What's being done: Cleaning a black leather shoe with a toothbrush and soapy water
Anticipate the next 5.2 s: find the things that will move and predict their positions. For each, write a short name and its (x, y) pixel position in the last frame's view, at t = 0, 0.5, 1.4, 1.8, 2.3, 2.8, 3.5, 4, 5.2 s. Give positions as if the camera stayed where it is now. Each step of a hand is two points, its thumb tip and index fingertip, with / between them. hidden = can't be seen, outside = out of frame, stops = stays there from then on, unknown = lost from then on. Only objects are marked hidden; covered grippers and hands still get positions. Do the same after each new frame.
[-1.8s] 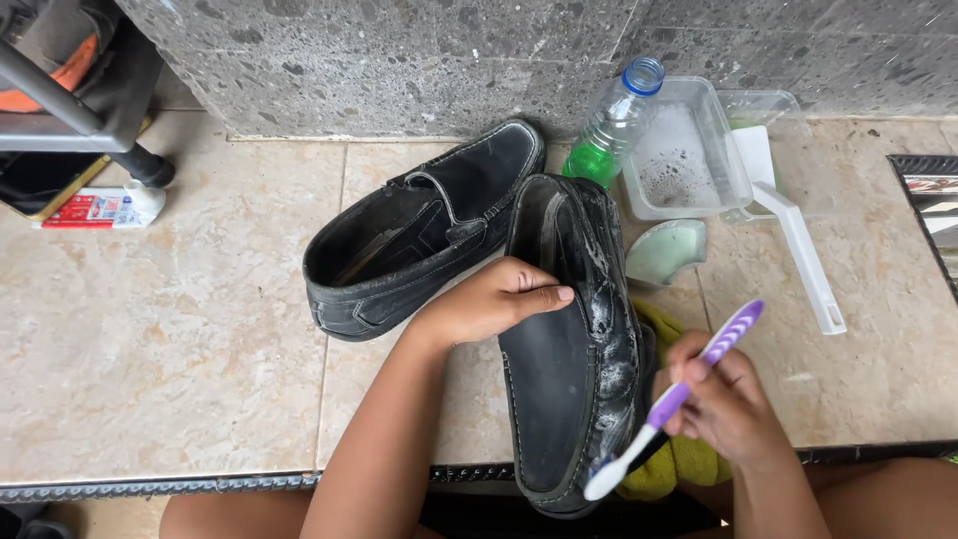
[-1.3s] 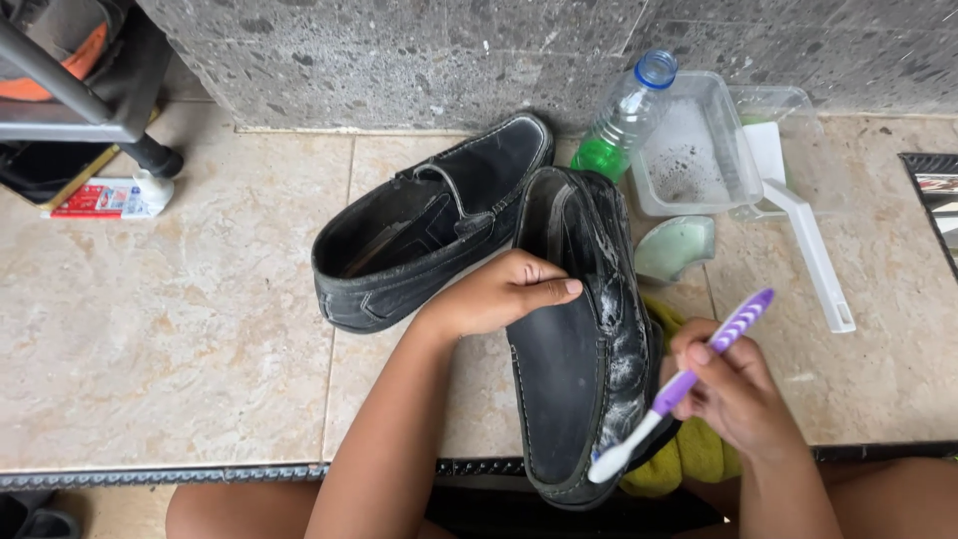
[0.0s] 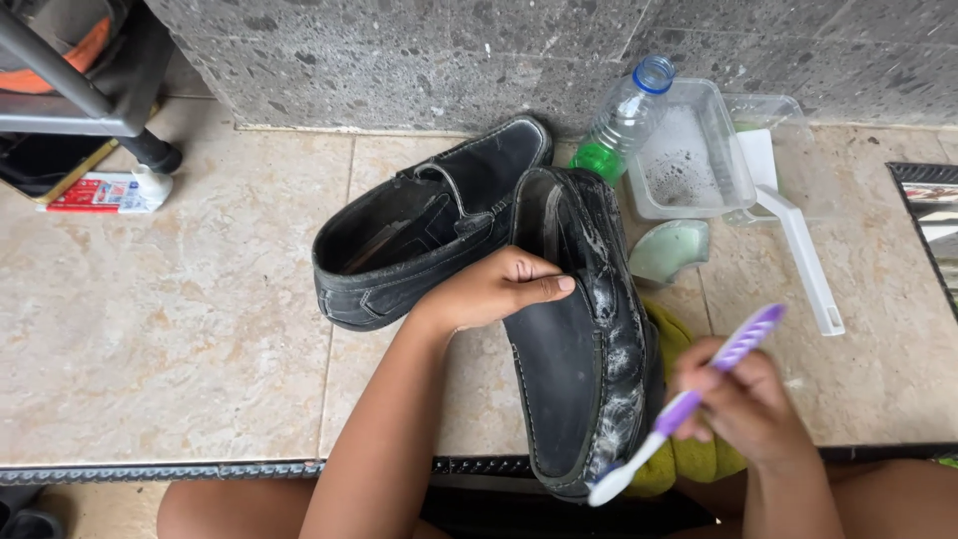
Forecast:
purple and white toothbrush: (686, 404) (753, 199) (797, 280) (760, 288) (764, 295) (745, 332) (698, 400) (732, 378) (689, 398)
left hand: (571, 286)/(534, 303) (566, 286)/(561, 313) (567, 288)/(542, 310) (567, 289)/(550, 312) (567, 289)/(556, 313) (568, 288)/(554, 311) (567, 287)/(559, 310) (567, 285)/(558, 310) (567, 285)/(546, 307)
right hand: (696, 379)/(677, 384) (732, 180)/(741, 196) (804, 265)/(807, 287) (758, 277)/(761, 285) (792, 263)/(784, 291) (799, 311)/(768, 328) (727, 387)/(706, 388) (760, 359)/(744, 369) (708, 368)/(702, 384)

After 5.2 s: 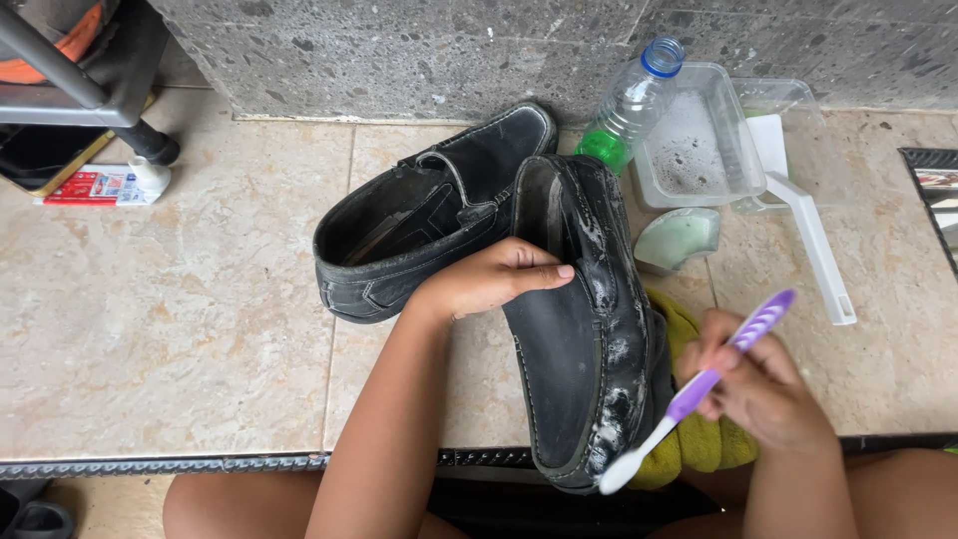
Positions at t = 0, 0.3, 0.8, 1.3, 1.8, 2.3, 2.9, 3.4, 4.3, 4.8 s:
purple and white toothbrush: (698, 389) (698, 391) (687, 386) (711, 388) (684, 403) (680, 379) (695, 372) (732, 369) (707, 388) (726, 354)
left hand: (573, 275)/(550, 298) (571, 275)/(566, 299) (572, 275)/(554, 303) (571, 276)/(569, 303) (571, 276)/(560, 304) (569, 276)/(562, 304) (572, 276)/(564, 305) (572, 278)/(557, 306) (573, 278)/(559, 307) (572, 276)/(551, 303)
right hand: (717, 359)/(711, 375) (716, 364)/(713, 381) (704, 363)/(699, 374) (726, 364)/(723, 379) (695, 372)/(696, 385) (697, 346)/(693, 365) (719, 344)/(704, 362) (761, 338)/(736, 359) (720, 379)/(704, 381) (750, 344)/(731, 349)

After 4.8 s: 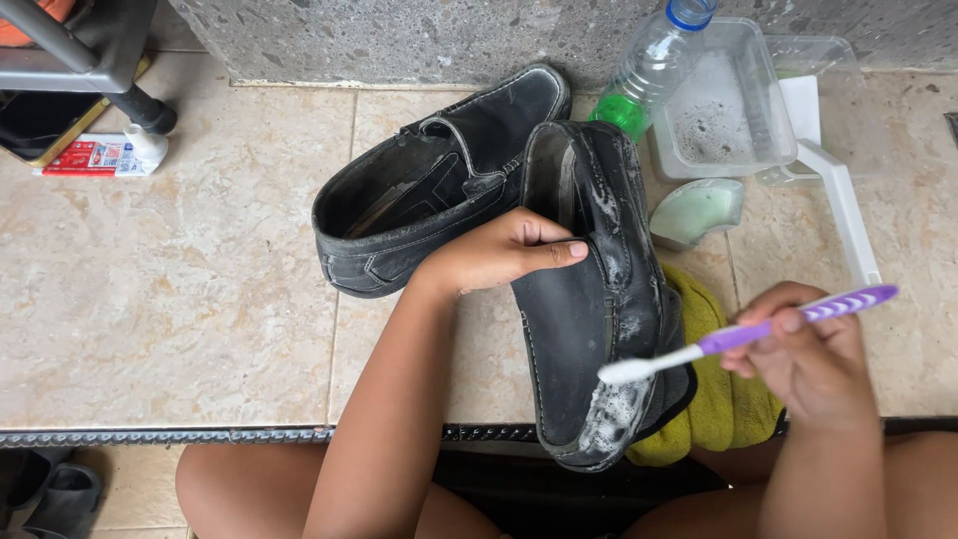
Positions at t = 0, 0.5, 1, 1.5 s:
purple and white toothbrush: (745, 334) (716, 337) (715, 344) (715, 378)
left hand: (584, 251)/(560, 279) (582, 251)/(584, 278) stops
right hand: (773, 324)/(752, 329) (738, 322)/(719, 332) (735, 320)/(720, 332) (728, 392)/(723, 375)

